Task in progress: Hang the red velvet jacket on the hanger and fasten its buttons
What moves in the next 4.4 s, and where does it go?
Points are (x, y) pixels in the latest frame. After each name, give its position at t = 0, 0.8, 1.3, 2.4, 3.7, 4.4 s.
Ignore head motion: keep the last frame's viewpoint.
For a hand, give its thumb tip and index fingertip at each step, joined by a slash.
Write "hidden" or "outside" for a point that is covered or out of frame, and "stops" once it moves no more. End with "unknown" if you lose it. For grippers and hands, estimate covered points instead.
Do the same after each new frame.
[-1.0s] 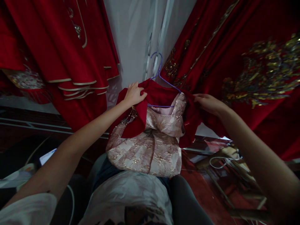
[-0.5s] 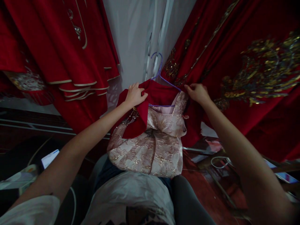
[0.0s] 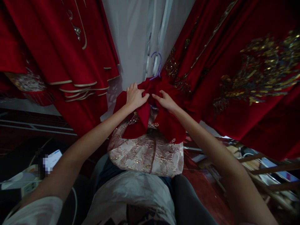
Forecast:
red velvet jacket: (157, 109) (152, 107) (152, 107) (153, 112) (152, 106) (150, 106)
left hand: (147, 93)/(144, 94) (150, 110)/(148, 107) (153, 112)/(155, 110) (156, 108)/(154, 109) (154, 107)/(160, 103) (153, 109)/(162, 106)
right hand: (154, 95)/(157, 95) (156, 111)/(157, 107) (157, 108)/(157, 106) (158, 107)/(158, 101) (162, 117)/(166, 101) (161, 117)/(164, 111)

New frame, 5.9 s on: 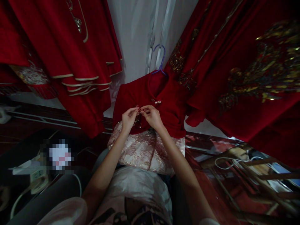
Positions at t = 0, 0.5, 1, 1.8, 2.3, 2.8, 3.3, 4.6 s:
left hand: (137, 110)/(138, 108) (139, 112)/(139, 109) (143, 125)/(138, 120) (141, 128)/(140, 125) (142, 127)/(142, 125) (140, 129)/(140, 124) (144, 128)/(144, 127) (139, 112)/(140, 111)
right hand: (143, 111)/(141, 109) (142, 109)/(141, 108) (158, 118)/(155, 119) (144, 127)/(146, 126) (145, 124)/(146, 124) (150, 121)/(151, 120) (149, 128)/(149, 125) (156, 131)/(155, 130)

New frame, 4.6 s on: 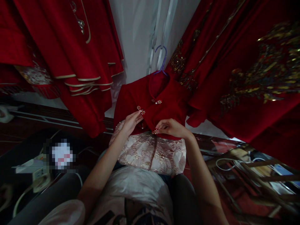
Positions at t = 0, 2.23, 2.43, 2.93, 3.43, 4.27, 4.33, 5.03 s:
red velvet jacket: (152, 108) (159, 86) (159, 88) (127, 123) stops
pink brocade dress: (149, 150) (149, 150) (149, 150) (152, 135) (150, 139) (151, 140) (151, 140) (151, 134)
left hand: (140, 112)/(142, 111) (141, 88)/(140, 85) (137, 89)/(136, 88) (131, 90)/(131, 91) (135, 108)/(134, 110) (160, 112)/(158, 113) (160, 111)/(158, 112) (131, 91)/(130, 93)
right hand: (158, 131)/(156, 130) (183, 86)/(189, 85) (187, 85)/(190, 90) (190, 91)/(189, 90) (188, 116)/(188, 118) (202, 107)/(202, 108) (202, 105)/(202, 106) (188, 85)/(189, 84)

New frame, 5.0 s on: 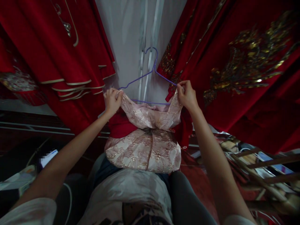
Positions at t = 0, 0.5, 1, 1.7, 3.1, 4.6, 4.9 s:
red velvet jacket: (121, 126) (121, 126) (121, 126) (120, 125) hidden (149, 113) (148, 114)
pink brocade dress: (146, 134) (146, 135) (146, 134) (144, 135) (143, 152) stops
left hand: (124, 93)/(123, 95) (114, 97)/(115, 101) (113, 95)/(115, 99) (122, 112)/(121, 107) unknown

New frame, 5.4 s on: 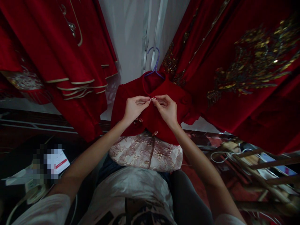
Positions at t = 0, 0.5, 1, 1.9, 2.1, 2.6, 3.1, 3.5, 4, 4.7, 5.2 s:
red velvet jacket: (151, 112) (152, 111) (152, 112) (152, 100) (152, 101) (150, 104) (149, 104) (149, 104) (149, 103) (150, 107) (150, 107)
left hand: (151, 102)/(150, 99) (151, 102)/(152, 100) (150, 103)/(152, 102) (155, 106)/(159, 104) (155, 109)/(159, 108) (138, 111)/(135, 109) (138, 110)/(138, 108) (139, 111)/(139, 109) (137, 111)/(136, 109) (141, 126)/(139, 124) (139, 126)/(138, 123)
right hand: (154, 100)/(155, 98) (152, 100)/(155, 97) (152, 102)/(154, 97) (171, 111)/(174, 107) (162, 121)/(165, 115) (142, 115)/(146, 111) (140, 111)/(140, 107) (142, 109)/(141, 106) (143, 112)/(141, 110) (154, 131)/(155, 128) (140, 127)/(142, 123)

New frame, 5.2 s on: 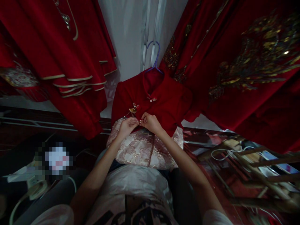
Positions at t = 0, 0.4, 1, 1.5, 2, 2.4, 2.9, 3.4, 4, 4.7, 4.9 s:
red velvet jacket: (150, 104) (149, 104) (149, 105) (149, 105) (149, 105) (149, 104) (150, 105) (150, 105) (153, 107) (153, 109) (153, 89)
left hand: (139, 124)/(138, 121) (139, 123)/(139, 120) (140, 123)/(139, 121) (142, 126)/(139, 124) (141, 124)/(139, 124) (142, 126)/(139, 125) (135, 112)/(135, 111) (138, 110)/(137, 110) (154, 102)/(155, 99) (152, 100)/(147, 100) (143, 94)/(138, 97)
right hand: (140, 125)/(142, 121) (140, 122)/(141, 121) (141, 119)/(140, 119) (146, 118)/(147, 119) (143, 126)/(143, 124) (144, 125)/(142, 124) (148, 131)/(147, 128) (150, 132)/(149, 128) (160, 138)/(156, 133) (153, 86)/(153, 83) (152, 93)/(167, 89)

